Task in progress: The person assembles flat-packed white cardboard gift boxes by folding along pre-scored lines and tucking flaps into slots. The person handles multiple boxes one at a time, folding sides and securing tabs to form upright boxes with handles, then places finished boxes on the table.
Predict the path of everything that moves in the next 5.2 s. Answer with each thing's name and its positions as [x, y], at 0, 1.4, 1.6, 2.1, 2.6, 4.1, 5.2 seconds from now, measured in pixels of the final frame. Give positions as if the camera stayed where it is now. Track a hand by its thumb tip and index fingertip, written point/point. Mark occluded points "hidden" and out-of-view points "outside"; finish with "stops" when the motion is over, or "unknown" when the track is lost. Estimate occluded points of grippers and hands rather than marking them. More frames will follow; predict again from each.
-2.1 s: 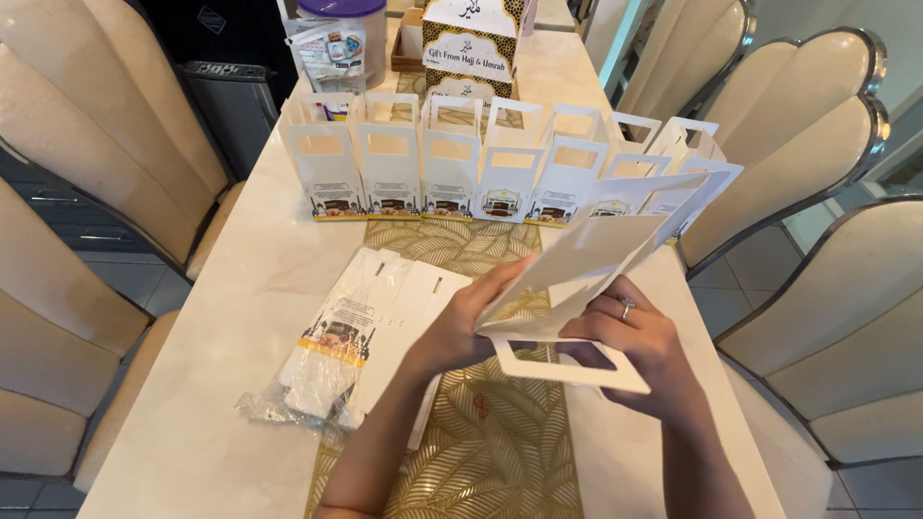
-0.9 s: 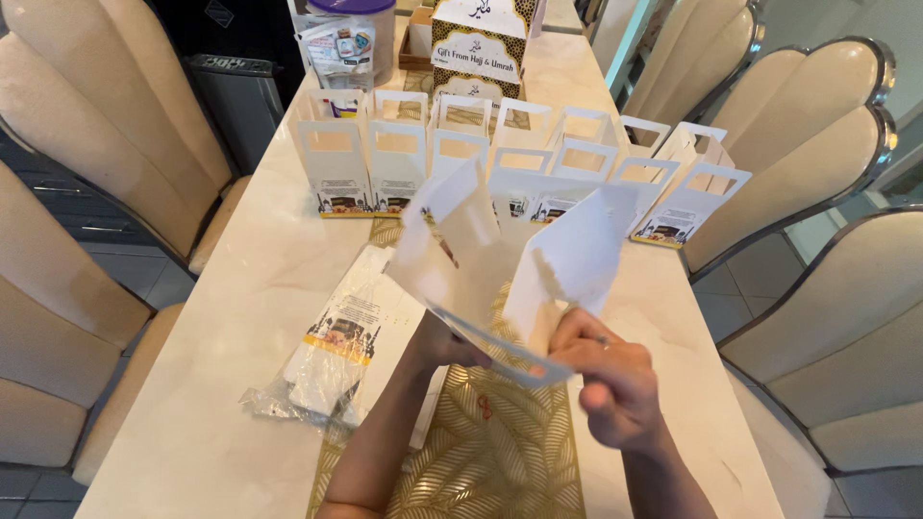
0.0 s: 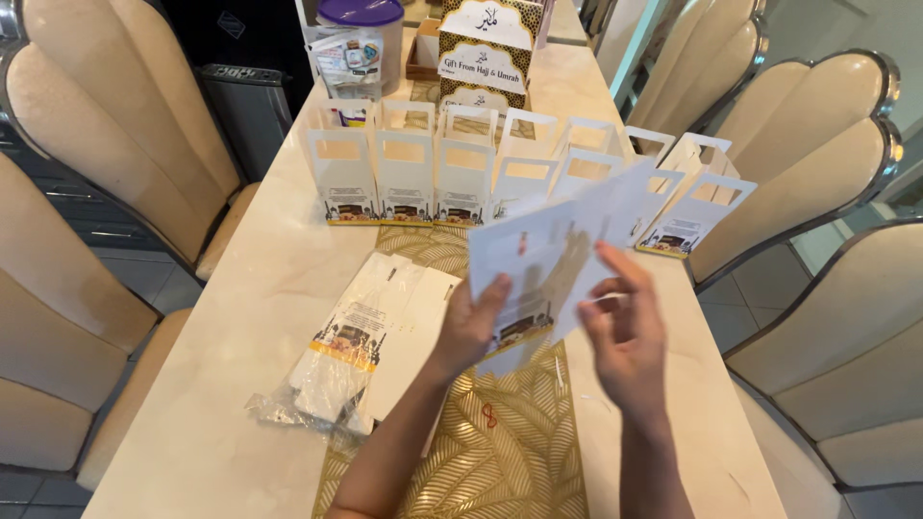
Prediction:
white cardboard gift box with printed emblem: [545, 267] [554, 294] [605, 258] [602, 269] [597, 260] [568, 273] [585, 327]
left hand: [507, 278]/[523, 264] [483, 309]/[525, 284] [510, 286]/[515, 272] [494, 271]/[497, 278] [490, 265]/[482, 248] [472, 272]/[461, 245] [589, 379]/[509, 246]
right hand: [572, 302]/[600, 248] [565, 298]/[580, 283] [619, 294]/[628, 272] [693, 300]/[685, 301] [694, 287]/[685, 296] [618, 282]/[736, 247] [627, 231]/[651, 246]

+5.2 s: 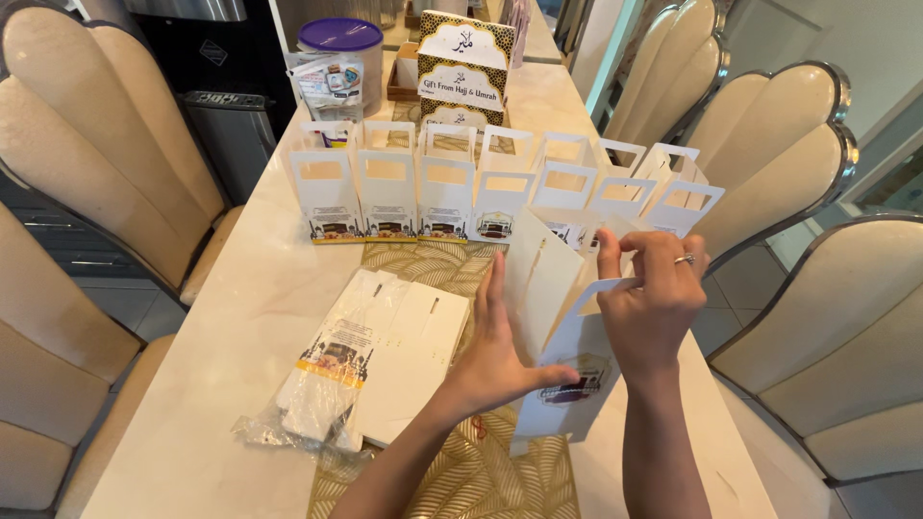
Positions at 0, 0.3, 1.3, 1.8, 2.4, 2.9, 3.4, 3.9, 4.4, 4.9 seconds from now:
white cardboard gift box with printed emblem: [565, 332] [538, 299] [517, 265] [472, 258] [458, 261] [478, 255] [552, 281] [533, 300] [547, 327] [532, 327]
left hand: [573, 383]/[489, 256] [527, 320]/[451, 239] [465, 299]/[510, 289] [486, 316]/[494, 291] [466, 313]/[475, 284] [449, 296]/[486, 280] [528, 353]/[458, 235] [541, 361]/[521, 279] [544, 367]/[529, 294] [540, 350]/[518, 289]
right hand: [599, 236]/[623, 249] [583, 250]/[623, 216] [562, 313]/[547, 305] [557, 316]/[561, 306] [534, 329]/[544, 340] [526, 341]/[547, 293] [579, 295]/[586, 239] [597, 303]/[587, 290] [605, 324]/[604, 307] [559, 324]/[555, 312]

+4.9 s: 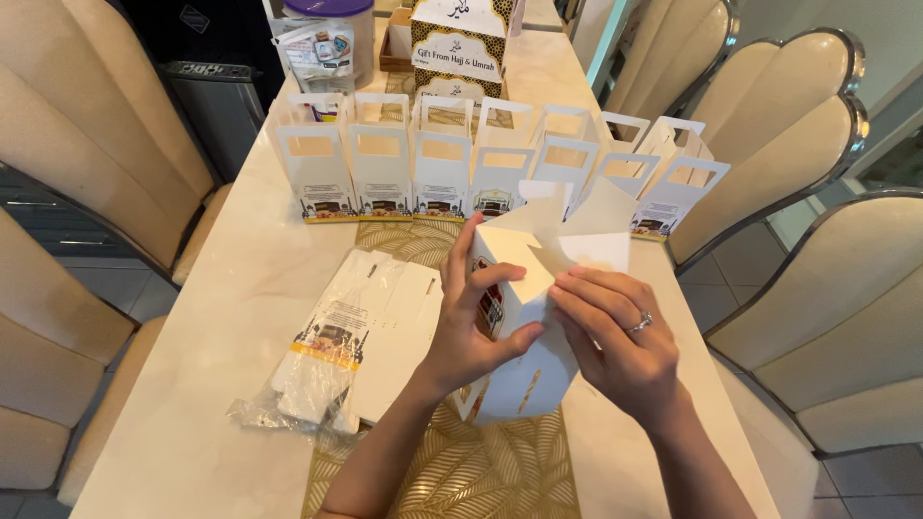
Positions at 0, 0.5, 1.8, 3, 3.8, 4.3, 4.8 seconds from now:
white cardboard gift box with printed emblem: [534, 310] [531, 295] [542, 285] [532, 296] stops
left hand: [542, 333]/[519, 271] [540, 346]/[528, 289] [526, 353]/[501, 304] [552, 375]/[532, 321] [549, 384]/[544, 334] [545, 388]/[537, 334] [552, 399]/[548, 342]
right hand: [561, 307]/[558, 295] [537, 328]/[538, 323] [567, 316]/[576, 320] [557, 300]/[572, 262] [577, 308]/[591, 297] [585, 305]/[591, 291] [571, 308]/[564, 283]

